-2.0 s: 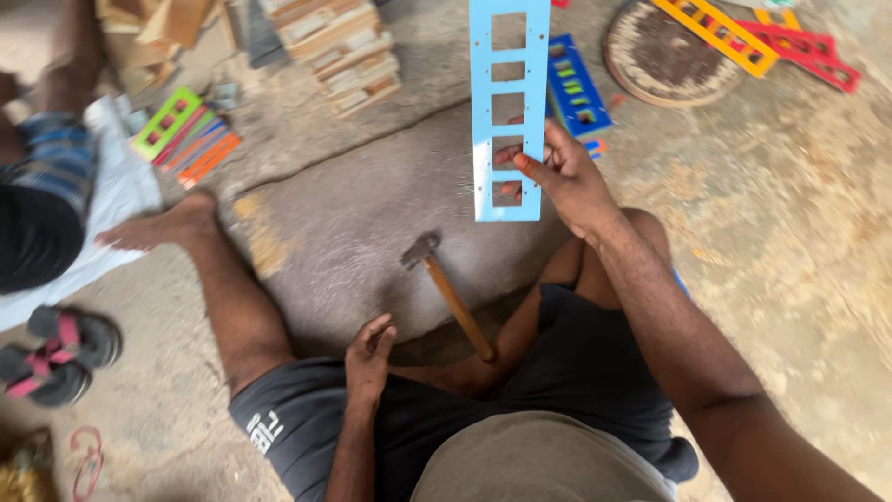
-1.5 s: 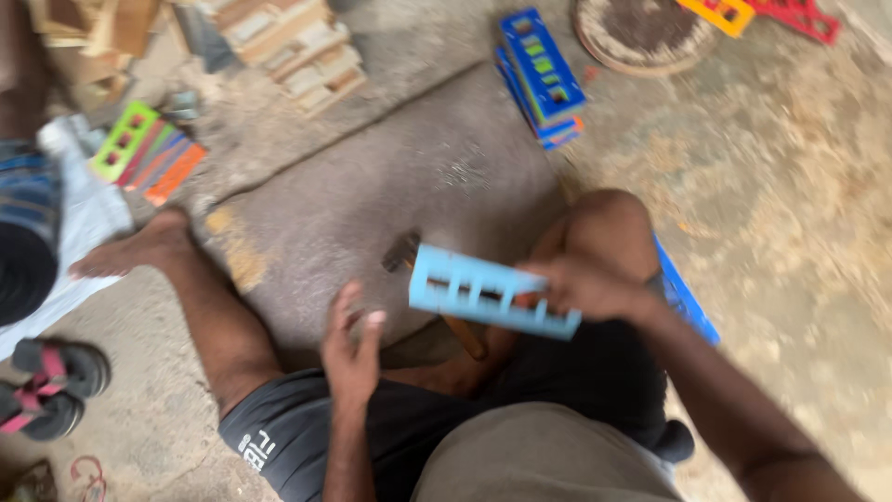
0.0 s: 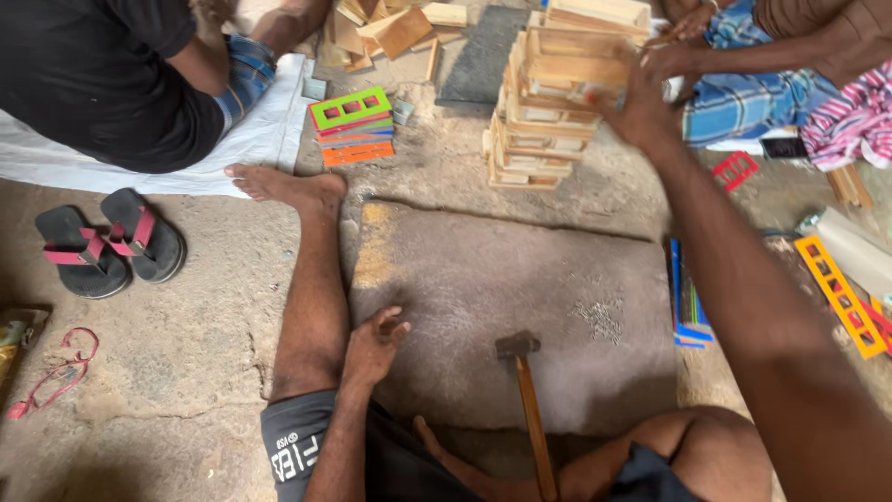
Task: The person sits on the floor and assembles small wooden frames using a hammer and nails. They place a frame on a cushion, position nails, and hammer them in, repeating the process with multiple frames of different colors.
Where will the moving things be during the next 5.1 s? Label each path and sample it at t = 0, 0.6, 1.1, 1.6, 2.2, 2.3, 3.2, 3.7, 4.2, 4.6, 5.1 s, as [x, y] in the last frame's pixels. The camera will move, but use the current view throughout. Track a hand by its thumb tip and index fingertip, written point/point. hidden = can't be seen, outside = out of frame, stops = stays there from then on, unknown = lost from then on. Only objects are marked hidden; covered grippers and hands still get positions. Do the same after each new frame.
hammer with wooden handle: [528, 397] [528, 397] [528, 389] [548, 365] [541, 336] [566, 350] [527, 353] [557, 417] [548, 411] [559, 439] [559, 439]
small wooden box frame: [574, 70] [512, 257] [447, 327] [447, 326] [451, 333] [449, 332] [454, 356] [459, 351] [449, 351] [472, 352] [471, 357]
stack of long plates with dark blue top: [691, 290] [691, 290] [691, 290] [691, 290] [691, 290] [691, 290] [691, 290] [691, 290] [691, 290] [691, 290] [715, 303]
left hand: [408, 326]/[396, 309] [415, 306]/[407, 294] [443, 313]/[417, 283] [438, 316]/[421, 304] [445, 326]/[411, 310] [444, 323]/[422, 304] [493, 380]/[457, 329] [496, 372]/[463, 323] [486, 374]/[453, 326] [501, 380]/[480, 331] [502, 382]/[480, 332]
right hand: [581, 95]/[628, 36] [551, 272]/[545, 252] [516, 417]/[537, 376] [554, 442]/[565, 399] [572, 398]/[579, 358] [587, 415]/[595, 378] [545, 397]/[558, 382] [565, 457]/[559, 464] [552, 452]/[558, 464] [715, 348]/[727, 343] [681, 310]/[758, 298]

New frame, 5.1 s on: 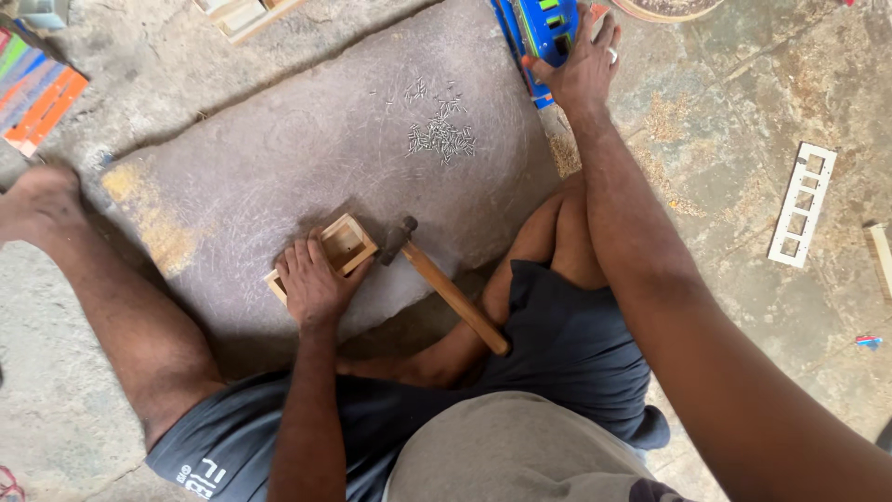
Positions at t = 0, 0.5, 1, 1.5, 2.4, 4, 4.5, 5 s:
stack of long plates with dark blue top: [548, 22] [547, 17] [564, 28] outside [546, 1] hidden hidden hidden
stack of short multicolored plates: [24, 81] [24, 81] [24, 81] [24, 81] [24, 81] [24, 81] [15, 68] [5, 52]
lime green plate with three cutouts: [8, 50] [8, 50] [8, 50] [8, 50] [8, 50] hidden hidden [18, 21]
left hand: [371, 260]/[315, 229] [371, 262]/[312, 228] [371, 261]/[313, 229] [369, 260]/[310, 227] [370, 260]/[312, 226] [216, 357]/[196, 310] [245, 367]/[230, 317] [207, 363]/[188, 320]
right hand: [517, 56]/outside [517, 62]/outside [534, 41]/outside [519, 69]/outside [565, 18]/[549, 30] unknown

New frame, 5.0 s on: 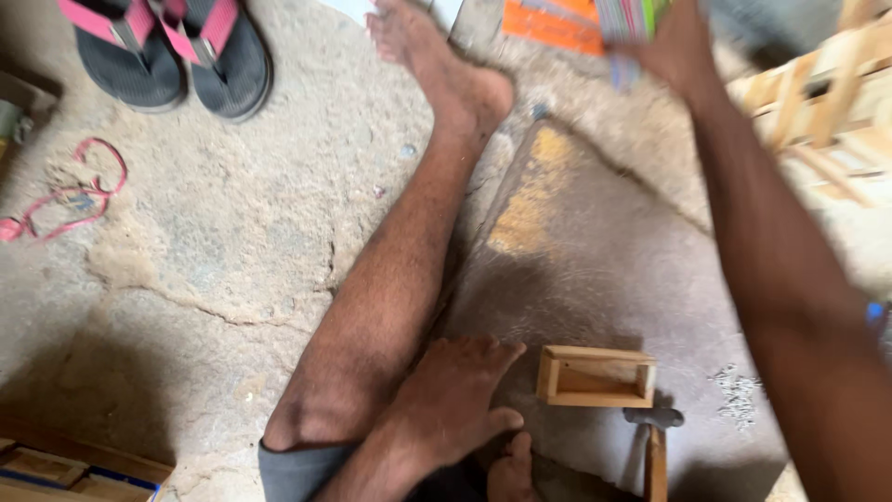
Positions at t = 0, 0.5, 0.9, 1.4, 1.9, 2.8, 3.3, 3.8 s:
hammer with wooden handle: [655, 460] [655, 460] [655, 460] [655, 460] [655, 460] [655, 460] [655, 460] outside
small wooden box frame: [596, 378] [596, 378] [596, 378] [602, 375] [603, 388] [599, 361] [603, 362] [635, 385]
stack of short multicolored plates: [627, 22] [832, 472] [864, 441] [861, 477] outside stops
lime green plate with three cutouts: [651, 17] [853, 486] [884, 451] [870, 481] [631, 400] [613, 364] [612, 360] [638, 383]
left hand: [518, 419]/[513, 345] [543, 405]/[546, 341] [561, 402]/[547, 361] [571, 364]/[567, 321] [576, 390]/[605, 338] [525, 347]/[532, 329] [525, 346]/[541, 331] [711, 391]/[711, 377]
right hand: [597, 62]/outside [780, 477]/[779, 452] [789, 433]/[889, 447] [817, 442]/[850, 438] [603, 401]/[626, 344] [625, 387]/[642, 374] [625, 388]/[637, 377] [662, 422]/[664, 393]

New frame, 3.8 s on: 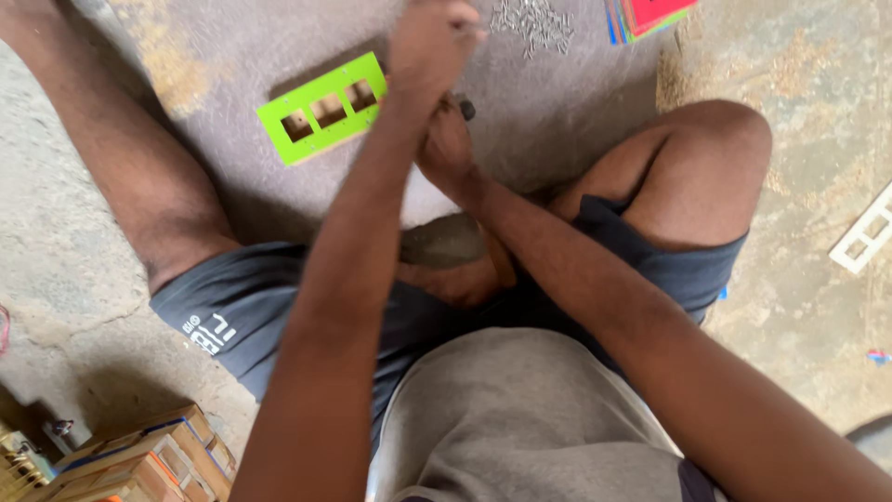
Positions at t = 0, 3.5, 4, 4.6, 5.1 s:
hammer with wooden handle: [474, 195] [451, 140] [462, 132] [479, 186] [464, 188]
small wooden box frame: [328, 113] hidden hidden [343, 135] [353, 112]
lime green plate with three cutouts: [328, 109] hidden hidden [337, 133] [350, 104]
right hand: [393, 120]/[378, 92] [448, 177]/[458, 151] [461, 165]/[468, 142] [476, 218]/[494, 220] [466, 224]/[486, 206]

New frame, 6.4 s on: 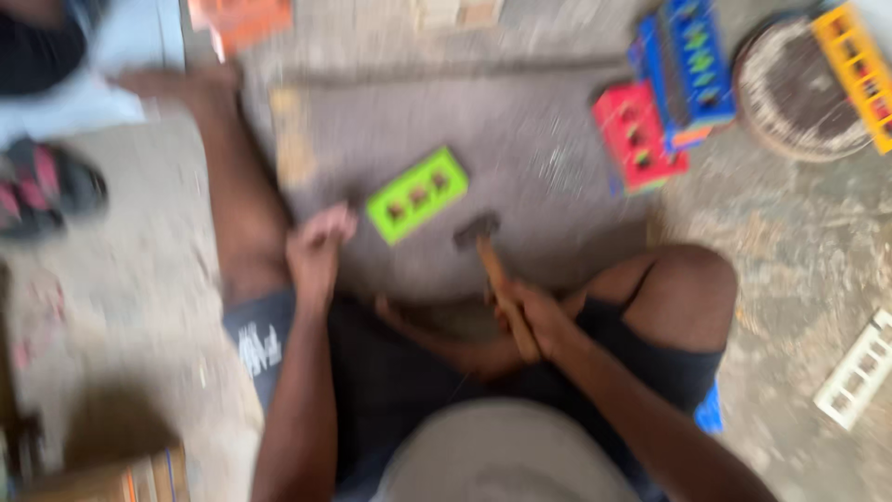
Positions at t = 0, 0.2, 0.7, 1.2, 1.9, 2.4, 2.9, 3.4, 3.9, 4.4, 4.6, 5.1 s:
hammer with wooden handle: [499, 283] [497, 282] [481, 272] [454, 249] [470, 240] [512, 285] [484, 236] [519, 240] [527, 240] [514, 285] [505, 284] [499, 286]
small wooden box frame: [418, 198] [418, 198] [424, 202] [423, 205] [423, 204] [414, 182] [407, 211] [388, 235] [397, 223] stops
lime green plate with three cutouts: [417, 195] [417, 195] [421, 198] [421, 204] [421, 202] [416, 189] [417, 227] [387, 232] [396, 220] stops
left hand: [339, 226]/[343, 217] [374, 217]/[374, 211] [411, 229]/[409, 221] [413, 229]/[409, 221] [408, 237]/[386, 192] [429, 196]/[408, 162] [420, 224]/[396, 197] [369, 241]/[336, 228] [436, 234]/[411, 186] [440, 236]/[417, 179] [499, 191]/[486, 168] [493, 183]/[496, 179]
right hand: [501, 284]/[491, 292] [494, 290]/[492, 297] [481, 300]/[492, 298] [467, 279]/[475, 265] [485, 281]/[495, 271] [506, 310]/[518, 306] [499, 281]/[508, 254] [515, 281]/[524, 279] [508, 263]/[513, 270] [500, 303]/[510, 305] [494, 299]/[510, 278] [489, 295]/[507, 264]

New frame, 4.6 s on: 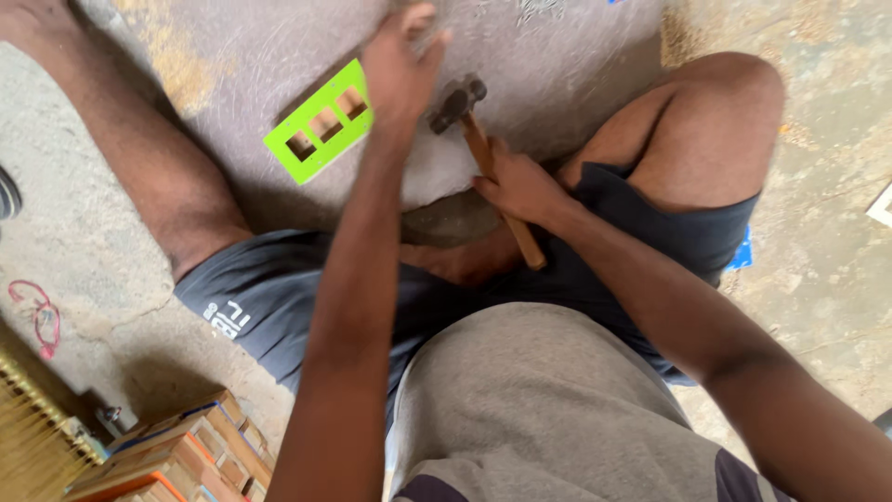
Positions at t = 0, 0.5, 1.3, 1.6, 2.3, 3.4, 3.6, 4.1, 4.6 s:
hammer with wooden handle: [486, 160] [480, 164] [484, 161] [485, 162] [497, 157] [436, 105] [509, 145] [490, 169] [477, 159]
small wooden box frame: [326, 125] [326, 125] [326, 125] [326, 125] [328, 119] [335, 116] [342, 104] [355, 88] [355, 88]
lime green plate with three cutouts: [325, 123] [325, 123] [325, 123] [325, 123] [326, 115] [333, 113] [340, 100] [352, 83] [352, 83]
left hand: [449, 39]/[424, 9] [442, 27]/[445, 19] outside outside [366, 117]/[364, 110] [377, 123]/[335, 66] [394, 110]/[350, 43] outside [389, 67]/[389, 53]
right hand: [476, 182]/[491, 150] [469, 178]/[484, 133] [469, 173]/[482, 134] [471, 172]/[485, 139] [483, 173]/[493, 173] [459, 148]/[464, 130] [498, 185]/[512, 173] [478, 184]/[486, 178] [472, 184]/[488, 181]

